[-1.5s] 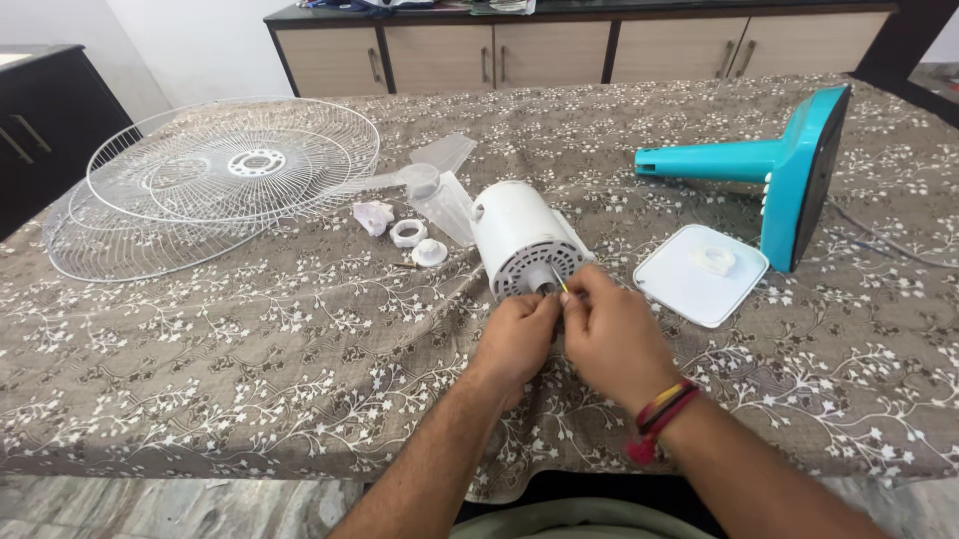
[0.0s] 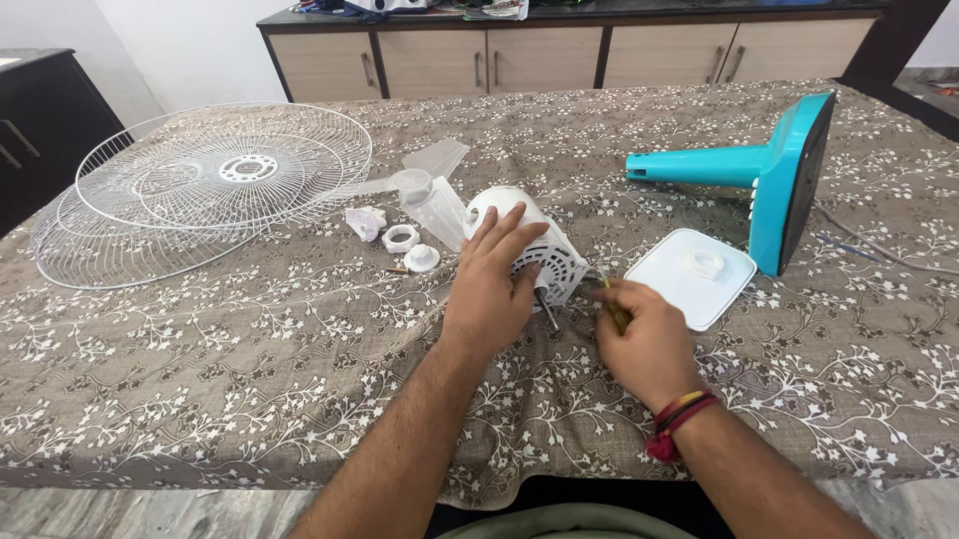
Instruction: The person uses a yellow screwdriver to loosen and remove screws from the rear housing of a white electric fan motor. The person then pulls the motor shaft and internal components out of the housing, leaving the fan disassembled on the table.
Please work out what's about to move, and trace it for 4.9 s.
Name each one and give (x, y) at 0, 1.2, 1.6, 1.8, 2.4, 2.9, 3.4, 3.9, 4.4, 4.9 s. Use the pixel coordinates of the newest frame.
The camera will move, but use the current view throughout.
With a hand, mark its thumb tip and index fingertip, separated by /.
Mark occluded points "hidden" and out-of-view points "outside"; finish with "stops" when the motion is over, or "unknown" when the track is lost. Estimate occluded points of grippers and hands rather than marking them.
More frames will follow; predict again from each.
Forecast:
white fan motor: (521, 246) (480, 248) (474, 243) (481, 242) (491, 240) (493, 240) (489, 242) (493, 238) (495, 242) (502, 243)
yellow screwdriver: (616, 308) (598, 294) (589, 281) stops
left hand: (536, 265)/(545, 226) (470, 265)/(444, 262) (466, 259)/(441, 264) (477, 268)/(460, 258) (487, 270)/(471, 256) (492, 270)/(473, 263) (499, 272)/(480, 270) (496, 275)/(483, 254) (508, 288)/(491, 276) (509, 297)/(498, 258)
right hand: (607, 313)/(593, 292) (618, 332)/(596, 302) (606, 297)/(592, 277) (642, 284)/(635, 257) (669, 276)/(665, 260) (638, 289)/(640, 288) (587, 287)/(585, 280) (585, 285)/(574, 285) (570, 293)/(553, 299) (572, 293)/(565, 303)

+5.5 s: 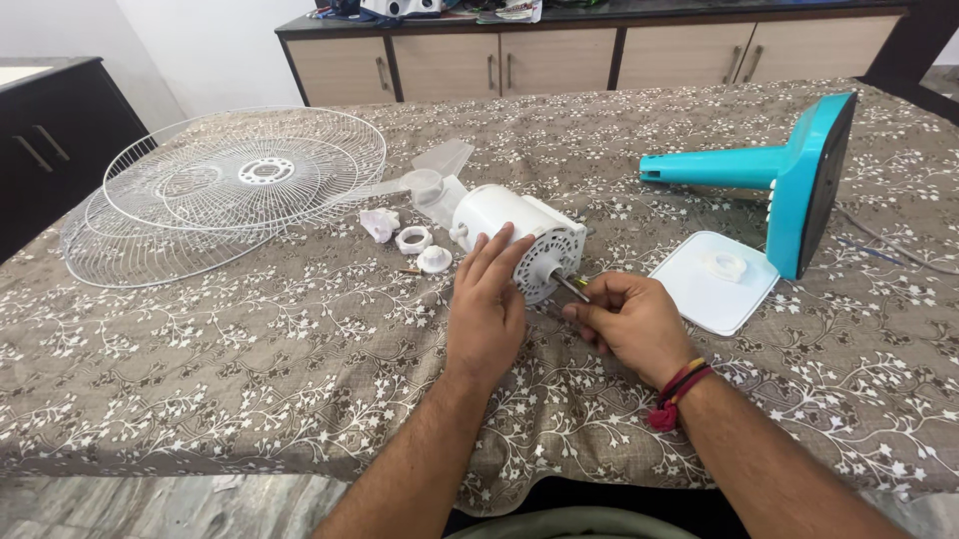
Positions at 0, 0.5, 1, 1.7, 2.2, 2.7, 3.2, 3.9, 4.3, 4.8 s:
left hand: (508, 287)/(529, 238) (498, 271)/(496, 275) (509, 277)/(500, 265) stops
right hand: (568, 312)/(577, 316) (580, 305)/(571, 297) (590, 289)/(585, 283) (543, 284)/(537, 273) (537, 280)/(541, 269) (539, 278)/(541, 240) (536, 278)/(540, 240) (538, 273)/(537, 238) (535, 275)/(535, 266) (532, 280)/(542, 268)

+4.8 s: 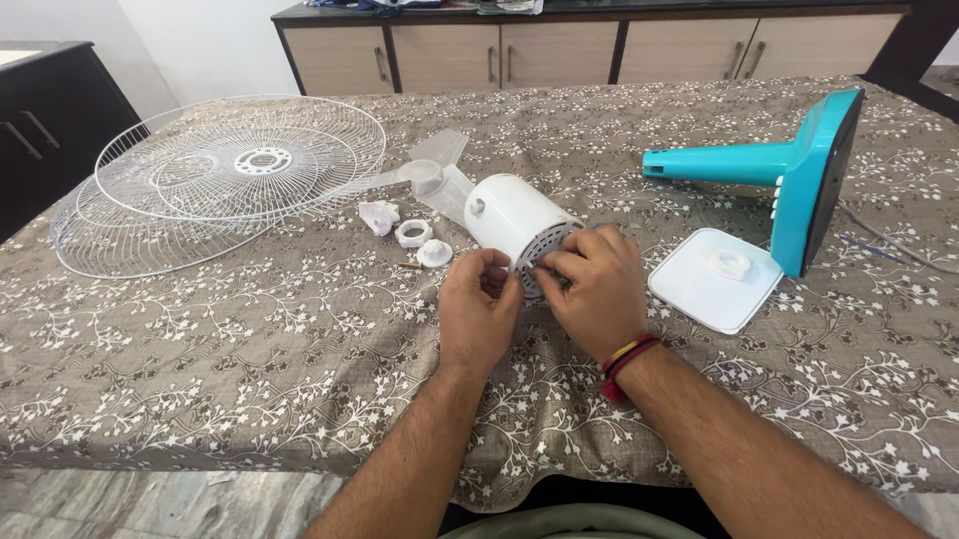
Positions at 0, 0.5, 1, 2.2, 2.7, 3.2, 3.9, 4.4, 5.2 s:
left hand: (514, 275)/(505, 264) (515, 274)/(505, 262) (514, 276)/(505, 265) (514, 276)/(503, 265) (513, 276)/(505, 264) (513, 276)/(504, 263) (515, 276)/(504, 265) (519, 280)/(502, 254) (524, 285)/(516, 231)
right hand: (536, 275)/(547, 263) (538, 271)/(547, 264) (537, 268)/(544, 265) (536, 268)/(544, 267) (536, 266)/(546, 265) (536, 274)/(545, 266) (540, 273)/(549, 264) (543, 273)/(545, 259) (578, 268)/(571, 268)

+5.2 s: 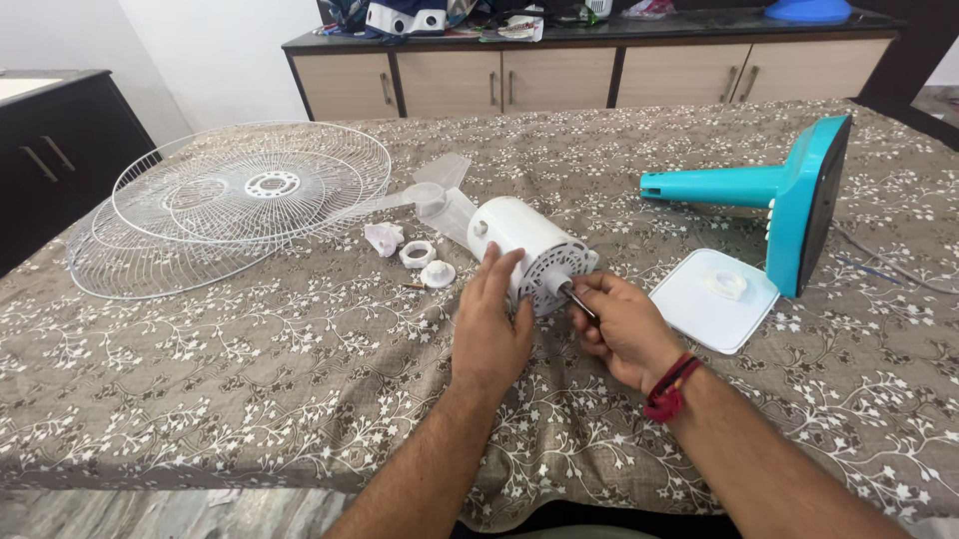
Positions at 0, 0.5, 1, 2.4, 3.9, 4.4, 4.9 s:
right hand: (579, 287)/(571, 287) (568, 306)/(569, 302) (564, 309)/(564, 302) (537, 298)/(543, 291) (545, 289)/(556, 256) (542, 298)/(545, 290) (546, 302)/(552, 293)

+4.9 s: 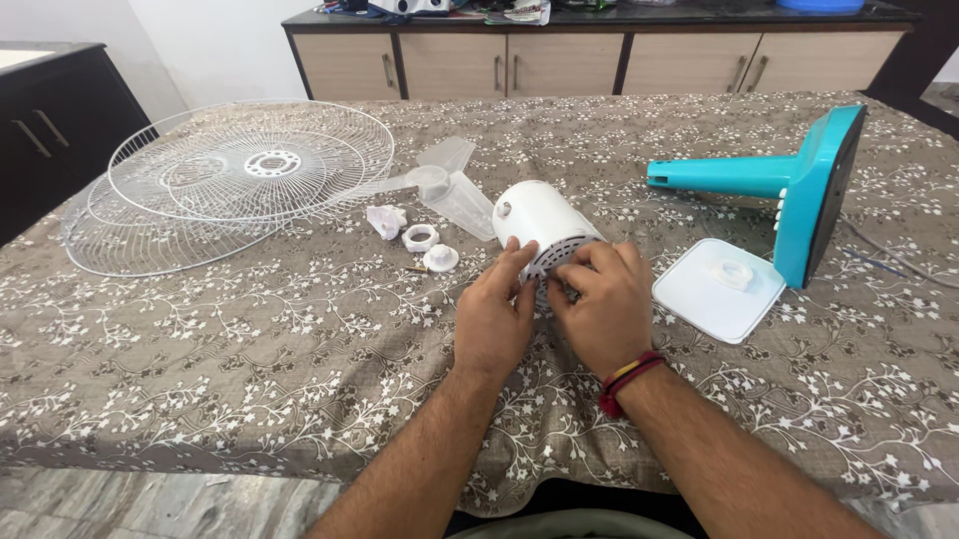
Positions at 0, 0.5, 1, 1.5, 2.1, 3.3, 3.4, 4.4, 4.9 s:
left hand: (529, 283)/(532, 245) (531, 281)/(536, 245) (546, 282)/(547, 241) (577, 243)/(578, 215) (541, 284)/(515, 244) (515, 244)/(493, 216) (510, 249)/(490, 223) (554, 269)/(511, 260) (552, 270)/(511, 285)
right hand: (551, 288)/(558, 279) (554, 279)/(563, 271) (586, 267)/(589, 262) (602, 283)/(596, 303) (585, 272)/(589, 293) (588, 299)/(594, 294) (584, 301)/(596, 288) (590, 277)/(598, 239) (587, 282)/(592, 243)

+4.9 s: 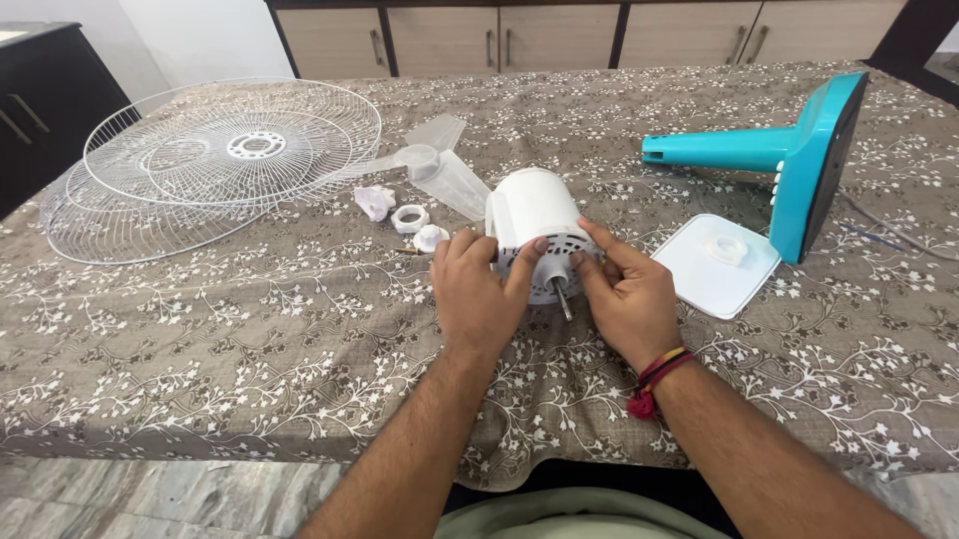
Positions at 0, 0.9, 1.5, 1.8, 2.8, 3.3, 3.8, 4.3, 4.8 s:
white fan motor: (539, 232) (538, 236) (538, 235) (539, 229) (537, 233) (541, 232) (552, 229) (548, 237) (559, 233)
left hand: (540, 248)/(500, 265) (525, 276)/(514, 249) (516, 304)/(503, 260) (512, 298)/(503, 253) (504, 300)/(502, 253) (501, 283)/(502, 251) (500, 253)/(508, 241) (535, 241)/(543, 228) (536, 287)/(563, 216)
right hand: (577, 260)/(582, 220) (569, 268)/(589, 221) (574, 284)/(584, 226) (578, 280)/(590, 225) (576, 277)/(587, 225) (577, 255)/(588, 230) (590, 234)/(597, 261) (611, 256)/(603, 250) (582, 263)/(585, 223)

